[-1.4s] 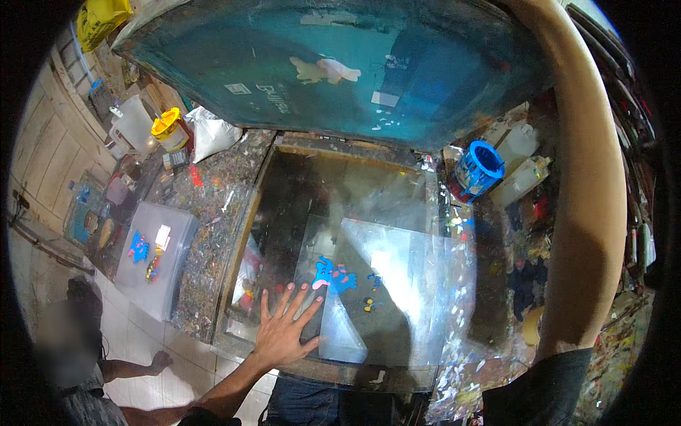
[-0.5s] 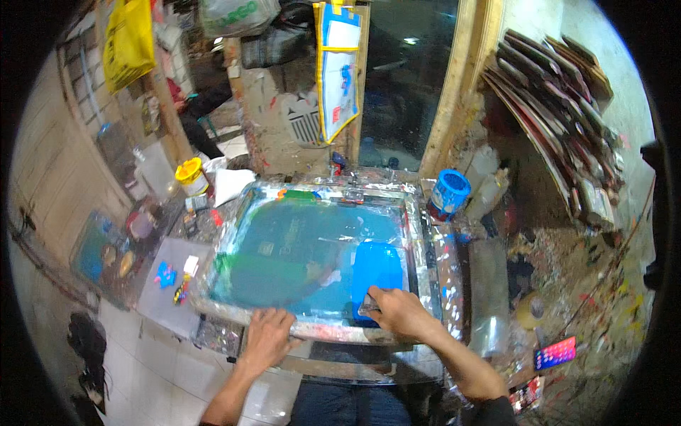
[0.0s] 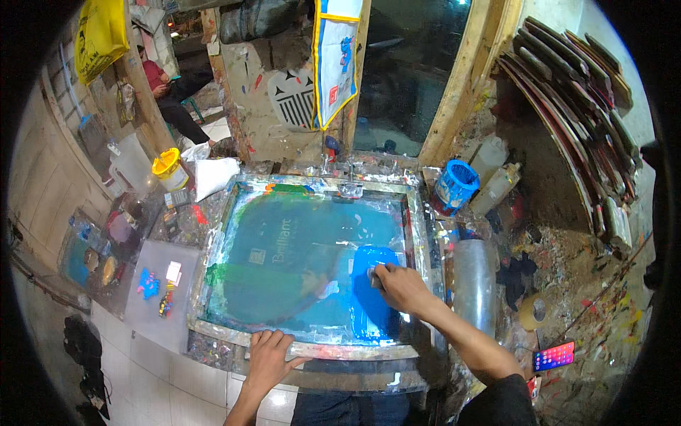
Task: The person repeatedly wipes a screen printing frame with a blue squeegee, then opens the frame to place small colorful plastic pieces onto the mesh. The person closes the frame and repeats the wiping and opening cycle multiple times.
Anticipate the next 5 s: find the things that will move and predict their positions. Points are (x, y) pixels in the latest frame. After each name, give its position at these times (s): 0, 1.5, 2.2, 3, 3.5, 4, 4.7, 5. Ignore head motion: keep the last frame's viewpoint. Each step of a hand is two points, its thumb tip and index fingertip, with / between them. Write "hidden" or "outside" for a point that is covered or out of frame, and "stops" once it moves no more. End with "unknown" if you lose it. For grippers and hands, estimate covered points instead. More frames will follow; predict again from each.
wooden screen printing frame with teal mesh: (309, 263) (307, 263) (311, 265) (306, 174) (312, 121) (308, 109) (313, 103) (308, 108)
small squeegee: (378, 276) (367, 250) (376, 305) hidden hidden hidden hidden hidden
clear sheet with blue cartoon print: hidden hidden hidden (347, 296) (349, 293) (148, 281) (129, 309) (129, 309)
left hand: (308, 360)/(291, 343) (307, 363)/(291, 345) (301, 365)/(288, 346) (433, 392)/(429, 366) (348, 354)/(318, 336) (152, 321)/(130, 304) (189, 317)/(184, 310) (149, 291)/(147, 291)
right hand: (378, 286)/(379, 276) (373, 256)/(371, 248) (389, 314)/(378, 305) (396, 132)/(435, 134) (412, 37)/(408, 27) (418, 26)/(422, 36) (416, 26)/(419, 34) (426, 41)/(420, 38)

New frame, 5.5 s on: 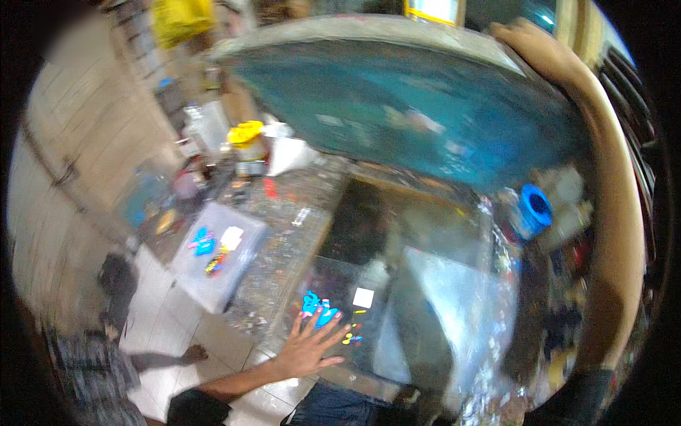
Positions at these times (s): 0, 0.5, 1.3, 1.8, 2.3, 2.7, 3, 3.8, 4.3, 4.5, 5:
wooden screen printing frame with teal mesh: (404, 106) (428, 116) (426, 109) (417, 113) (366, 258) (368, 260) (368, 258) (402, 130) (401, 107) stops
small squeegee: hidden hidden hidden hidden (412, 331) (427, 299) (411, 342) hidden hidden hidden hidden
clear sheet with blue cartoon print: (330, 314) (392, 303) (393, 301) (397, 300) hidden hidden hidden (394, 301) (277, 255) (191, 230) (193, 238)
curling translucent plastic film: (447, 319) (447, 319) (447, 319) (469, 321) (493, 321) stops
left hand: (341, 358)/(348, 327) (365, 353)/(373, 321) (362, 356)/(372, 322) (436, 379)/(440, 353) (332, 347)/(330, 325) (335, 355)/(329, 335) (336, 353)/(329, 332) (392, 376)/(371, 341) (247, 292)/(230, 272) (177, 273)/(160, 257) (226, 274)/(225, 274)
right hand: (496, 40)/(489, 39) (488, 31)/(494, 41) (486, 21)/(486, 26) (486, 37)/(488, 42) (410, 332)/(419, 320) (433, 308)/(433, 300) (412, 353)/(415, 343) (494, 72)/(509, 80) (511, 43)/(523, 59) (508, 40)/(517, 55) (504, 41)/(518, 56)

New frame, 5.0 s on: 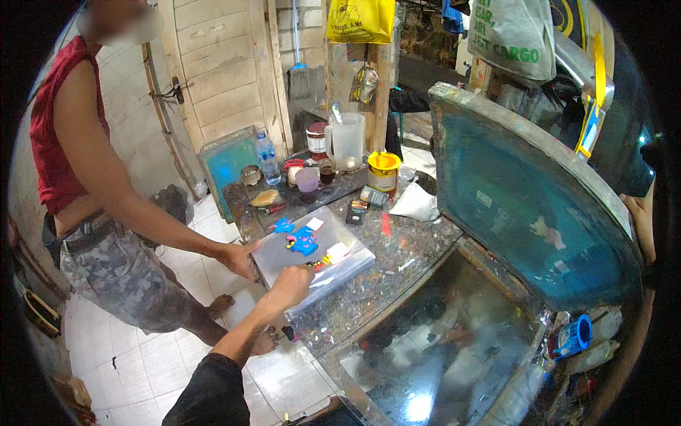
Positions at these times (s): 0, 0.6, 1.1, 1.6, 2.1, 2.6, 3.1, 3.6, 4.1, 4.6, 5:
wooden screen printing frame with teal mesh: (534, 211) (539, 218) (556, 235) (556, 233) (560, 232) (558, 231) (553, 228) (520, 282) (447, 324) (448, 326) (494, 311)
small squeegee: hidden hidden hidden hidden hidden hidden hidden hidden (494, 356) (450, 407) hidden
clear sheet with blue cartoon print: (312, 253) (346, 279) (443, 368) (448, 367) (449, 368) (449, 369) (450, 369) (491, 388) stops
left hand: (308, 280)/(308, 279) (369, 321)/(372, 315) outside (394, 403)/(415, 384) unknown
right hand: (622, 194)/(625, 205) (620, 195)/(617, 193) (622, 194)/(626, 207) (617, 193)/(619, 191) (621, 190)/(612, 182) (622, 188)/(623, 197) (618, 192)/(625, 206) (578, 302)/(585, 317) (484, 363)/(497, 359) (447, 413)/(456, 406) (533, 362)/(546, 376)

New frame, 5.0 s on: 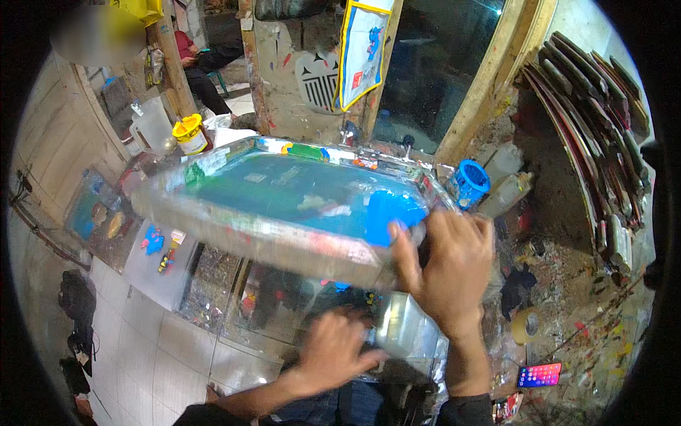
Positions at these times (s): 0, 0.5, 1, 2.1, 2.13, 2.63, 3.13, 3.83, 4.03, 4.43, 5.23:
wooden screen printing frame with teal mesh: (303, 202) (339, 104) (333, 89) (338, 93) (335, 94) (339, 93) (341, 93) (331, 83) (341, 84) (360, 88) (354, 86)
clear sheet with blue cartoon print: (340, 288) (347, 273) (151, 246) (112, 248) (112, 248) (112, 248) hidden hidden hidden hidden hidden
clear sheet with blue cartoon print: (161, 247) (161, 247) (161, 247) (166, 235) (167, 234) (234, 271) stops
clear sheet with blue cartoon print: hidden hidden hidden hidden hidden (163, 245) (222, 262) (320, 294) (325, 292) (336, 286) (341, 276)
curling translucent plastic film: (402, 325) (402, 325) (402, 325) (402, 325) (402, 325) (402, 325) (402, 325) (425, 285) (429, 278) (392, 295) (392, 295)
left hand: (379, 354)/(363, 317) (355, 353)/(325, 322) (152, 282)/(130, 268) (167, 242)/(166, 238) (172, 243)/(171, 239) (264, 309)/(258, 301) (202, 267)/(201, 262) (345, 334)/(356, 312) (357, 347)/(368, 327) (321, 344)/(322, 317) (326, 343)/(323, 307)
right hand: (394, 233)/(429, 242) (429, 43)/(448, 50) (440, 22)/(467, 46) (441, 32)/(446, 41) (441, 32)/(444, 42) (433, 28)/(418, 22) (415, 23)/(424, 33) (384, 4)/outside (400, 11)/(407, 1) (421, 8)/(421, 13) outside/(430, 2)

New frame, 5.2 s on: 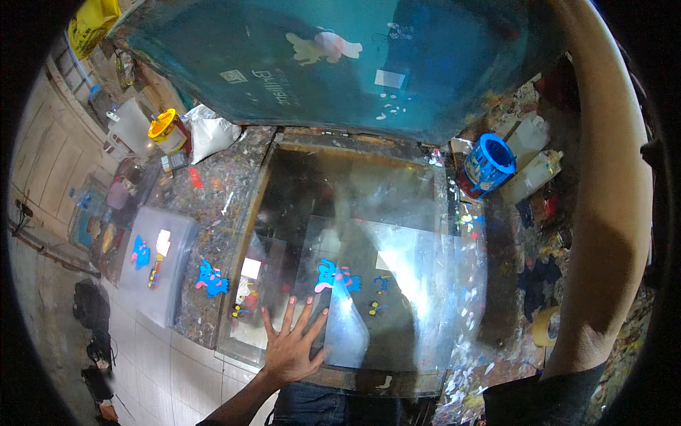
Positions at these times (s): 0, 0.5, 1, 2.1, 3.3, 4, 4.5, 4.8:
wooden screen printing frame with teal mesh: (335, 48) (338, 47) (325, 52) (304, 243) (265, 231) (337, 67) (311, 68) (323, 67)
clear sheet with blue cartoon print: (220, 282) (220, 282) (220, 282) (220, 282) (220, 282) (220, 282) (220, 282) (309, 287)
clear sheet with blue cartoon print: (343, 279) (343, 280) (344, 280) hidden hidden (344, 284) (141, 250) (143, 255)
curling translucent plastic film: (399, 293) (399, 293) (420, 290) (398, 293) stops
left hand: (329, 352)/(324, 314) (333, 352)/(326, 316) (392, 366)/(405, 333) (305, 350)/(297, 330) (345, 391)/(325, 358) (322, 260)/(320, 242) (176, 278)/(158, 251) (363, 331)/(359, 300)
right hand: outside outside outside (399, 301)/(400, 281) (393, 287)/(431, 292) outside outside outside

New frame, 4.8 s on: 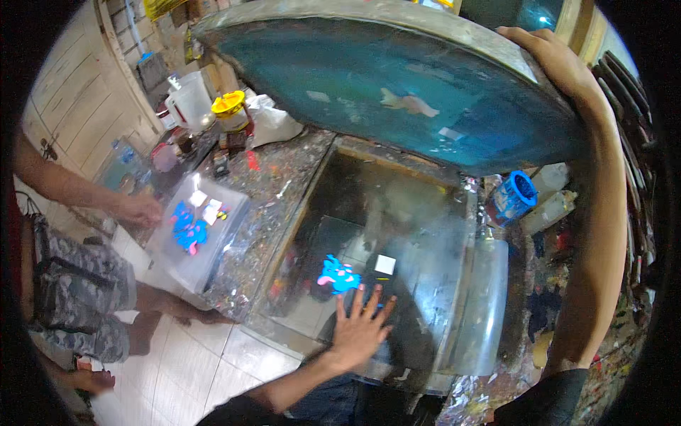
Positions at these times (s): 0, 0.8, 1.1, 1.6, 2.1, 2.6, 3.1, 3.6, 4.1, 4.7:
wooden screen printing frame with teal mesh: (404, 91) (425, 90) (424, 90) (425, 89) (426, 89) (425, 88) (397, 93) (348, 232) (352, 233) (359, 235)
small squeegee: hidden hidden hidden hidden hidden hidden hidden (411, 303) (414, 275) (401, 318)
clear sheet with blue cartoon print: (347, 278) (375, 280) (377, 279) (376, 277) (376, 277) (378, 276) (385, 279) hidden hidden hidden
curling translucent plastic film: (481, 307) (481, 307) (481, 307) (481, 307) (481, 307) (481, 307) (466, 299) (517, 315) stops
left hand: (387, 327)/(389, 297) (346, 337)/(356, 304) (349, 340)/(360, 304) (350, 339)/(360, 303) (349, 338)/(360, 303) (352, 337)/(360, 303) (436, 357)/(444, 335) (327, 327)/(328, 303) (328, 337)/(321, 315) (323, 336)/(316, 314)
right hand: (520, 45)/(502, 31) (503, 13)/(496, 19) (507, 11)/(501, 14) unknown

